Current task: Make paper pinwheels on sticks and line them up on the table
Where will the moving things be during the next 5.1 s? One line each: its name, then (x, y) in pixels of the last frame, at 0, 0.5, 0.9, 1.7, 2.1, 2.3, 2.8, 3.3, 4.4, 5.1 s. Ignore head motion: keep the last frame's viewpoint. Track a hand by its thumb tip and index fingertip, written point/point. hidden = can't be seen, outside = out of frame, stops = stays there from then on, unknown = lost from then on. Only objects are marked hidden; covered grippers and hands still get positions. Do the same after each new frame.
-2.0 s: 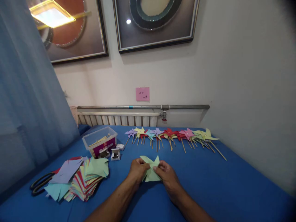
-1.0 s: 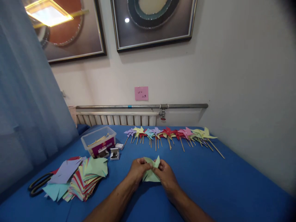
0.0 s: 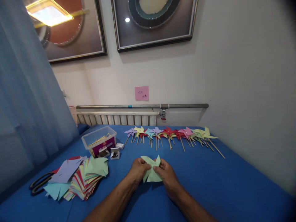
left hand: (153, 167)/(154, 166) (154, 169)/(154, 168) (156, 166)/(153, 167) (152, 168)/(151, 167) (153, 168)/(150, 166) (154, 168)/(150, 167) (150, 163)/(148, 164) (151, 166)/(153, 167) (152, 164)/(149, 161) (152, 167)/(149, 163)

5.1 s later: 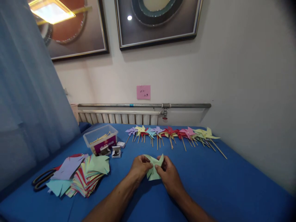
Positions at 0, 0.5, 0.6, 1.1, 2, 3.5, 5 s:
light green paper pinwheel: (154, 167) (155, 167) (154, 166) (154, 166) (154, 168) (153, 165) (152, 159)
right hand: (155, 164)/(156, 159) (154, 162)/(157, 159) (153, 163)/(157, 159) (153, 163)/(156, 160) (151, 164)/(155, 160) (153, 162)/(155, 157) (155, 163)/(155, 168)

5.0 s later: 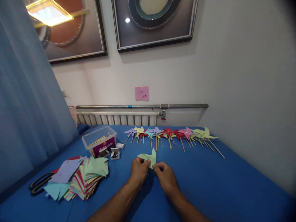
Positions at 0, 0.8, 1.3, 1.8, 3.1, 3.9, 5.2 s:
light green paper pinwheel: (151, 160) (154, 167) (154, 166) stops
left hand: (150, 159)/(148, 162) (156, 165)/(155, 168) (157, 170)/(156, 165) (156, 167)/(154, 164) (153, 159)/(150, 163) (156, 165)/(151, 167) (116, 153)/(117, 155)
right hand: (154, 164)/(154, 169) (152, 163)/(153, 163) (154, 162)/(154, 164) (153, 161)/(152, 162) stops

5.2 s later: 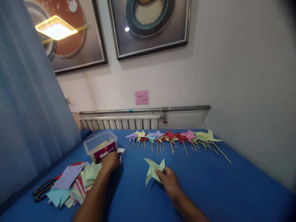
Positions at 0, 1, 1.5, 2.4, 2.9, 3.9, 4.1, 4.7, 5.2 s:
left hand: (117, 159)/(118, 160) (118, 157)/(118, 158) (137, 177)/(140, 179) (140, 176)/(141, 178) (141, 169)/(142, 171) (152, 169)/(152, 172) stops

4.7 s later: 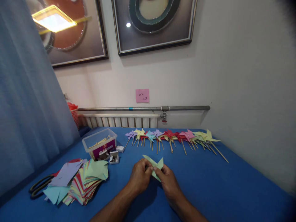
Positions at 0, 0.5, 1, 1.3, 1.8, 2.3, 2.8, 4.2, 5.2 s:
left hand: (150, 167)/(150, 170) (150, 168)/(151, 171) (150, 168)/(151, 171) (150, 168)/(151, 171) (149, 167)/(150, 170) (150, 162)/(147, 163) (152, 169)/(148, 168) (154, 169)/(150, 171) (108, 131)/(106, 136)

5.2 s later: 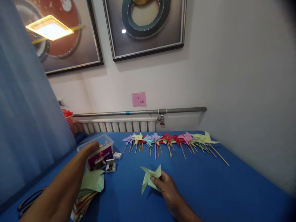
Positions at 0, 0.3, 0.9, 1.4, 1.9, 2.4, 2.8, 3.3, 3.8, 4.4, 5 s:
light green paper pinwheel: (151, 177) (150, 176) (154, 174) stops
small metal thumbtack: (151, 176) (150, 176) (154, 173) stops
thin wooden stick: hidden hidden (135, 166) (135, 166) hidden hidden hidden (147, 174) (146, 170) hidden hidden
left hand: (104, 138)/(101, 143) (103, 135)/(103, 139) (136, 157)/(137, 155) (135, 157)/(135, 157) (149, 179)/(149, 181) (150, 179)/(150, 181) (150, 179)/(151, 181) (149, 175)/(148, 177) (148, 169)/(147, 174) (150, 177)/(150, 181) (150, 177)/(150, 182)
right hand: (150, 175)/(149, 174) (149, 175)/(149, 172) (152, 172)/(153, 169) stops

